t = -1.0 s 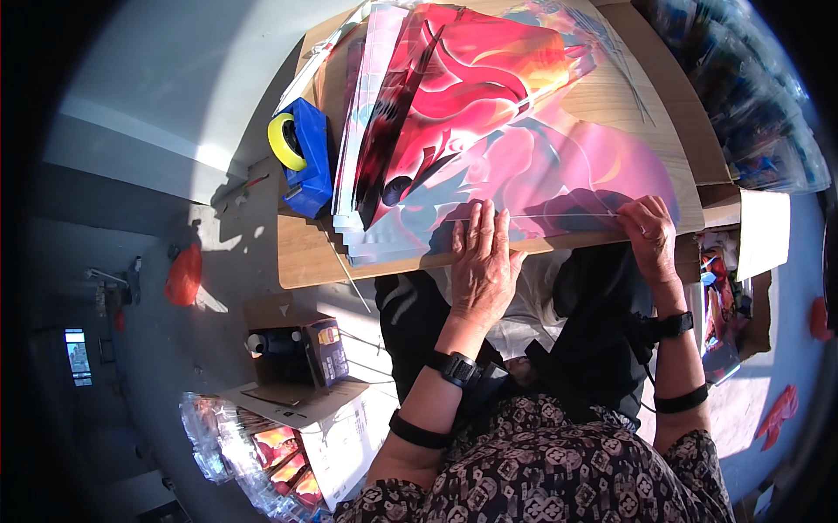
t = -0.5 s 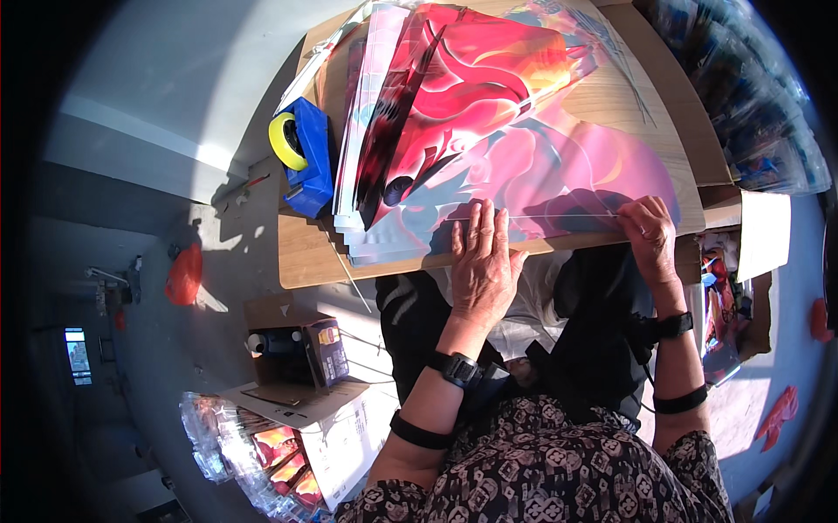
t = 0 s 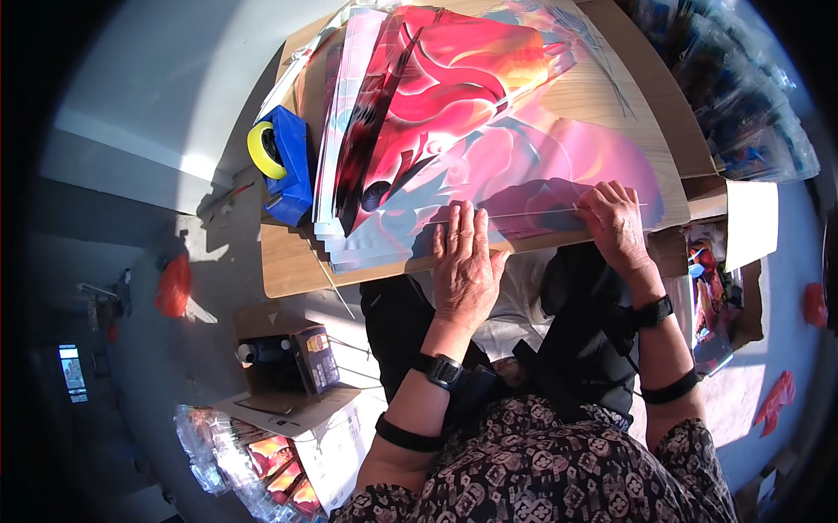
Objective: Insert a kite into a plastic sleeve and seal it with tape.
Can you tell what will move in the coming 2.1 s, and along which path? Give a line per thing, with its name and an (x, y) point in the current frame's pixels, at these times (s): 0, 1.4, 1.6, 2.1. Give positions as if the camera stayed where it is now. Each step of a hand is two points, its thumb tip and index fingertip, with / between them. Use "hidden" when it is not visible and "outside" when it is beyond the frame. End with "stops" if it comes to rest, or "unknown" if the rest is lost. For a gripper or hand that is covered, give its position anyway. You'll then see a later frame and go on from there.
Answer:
thin white kite rod: (557, 211) (538, 213) stops
right hand: (582, 212)/(586, 207) (501, 221)/(505, 208) stops

